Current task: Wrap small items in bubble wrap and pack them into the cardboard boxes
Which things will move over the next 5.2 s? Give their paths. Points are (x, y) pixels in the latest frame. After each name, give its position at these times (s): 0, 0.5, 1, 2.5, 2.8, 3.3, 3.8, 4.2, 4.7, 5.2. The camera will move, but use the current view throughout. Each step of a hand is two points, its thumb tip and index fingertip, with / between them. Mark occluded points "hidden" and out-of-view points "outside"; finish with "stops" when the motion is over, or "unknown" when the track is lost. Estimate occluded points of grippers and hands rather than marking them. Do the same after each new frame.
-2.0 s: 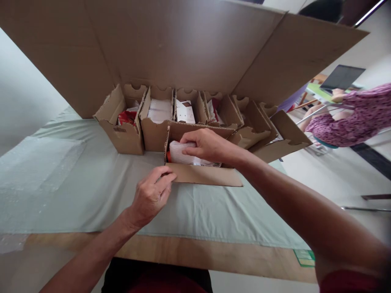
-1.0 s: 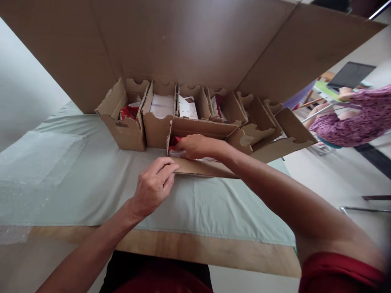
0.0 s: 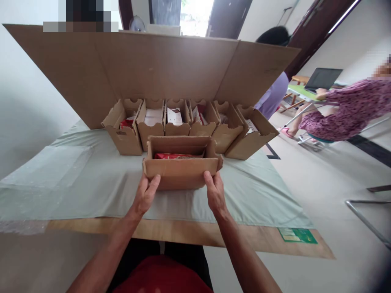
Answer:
cardboard box with red and white packets: (181, 165) (188, 166) (148, 171) (81, 137) (87, 130) (83, 131) stops
cardboard box with red packets: (126, 128) (126, 128) (126, 128) (126, 128) (126, 128) (125, 126) (117, 129) stops
left hand: (155, 173)/(156, 165) (146, 179)/(145, 157) (105, 197)/(104, 172) (102, 156)/(76, 150) (107, 152)/(87, 142) (112, 131)/(111, 124) (104, 136)/(105, 134) (129, 139)/(130, 128) (144, 127)/(145, 127) (139, 133)/(138, 133)
right hand: (204, 168)/(203, 159) (218, 171)/(215, 156) (180, 173)/(182, 154) (109, 160)/(106, 159) (120, 159)/(117, 159) (135, 153)/(142, 145) (132, 156)/(135, 146) (154, 149)/(156, 145) (157, 152)/(164, 143) (155, 153)/(159, 144)

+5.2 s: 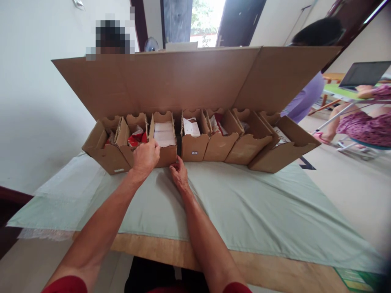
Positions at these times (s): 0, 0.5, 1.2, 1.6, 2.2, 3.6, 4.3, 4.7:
left hand: (157, 147)/(156, 147) (188, 142)/(190, 135) (170, 171)/(167, 158) (152, 191)/(153, 182) (144, 203)/(147, 199) unknown
right hand: (171, 166)/(175, 156) (196, 160)/(204, 154) (195, 160)/(200, 155) (199, 158)/(204, 154) (224, 140)/(223, 136) (163, 174)/(159, 164) (249, 147)/(251, 135) (248, 149)/(245, 145)

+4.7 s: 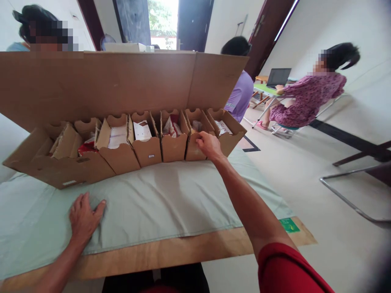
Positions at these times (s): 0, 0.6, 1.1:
cardboard box with printed white packets: (225, 131) (223, 136) (230, 144)
right hand: (198, 141)/(196, 138) (229, 143)/(230, 132) (234, 150)/(231, 147)

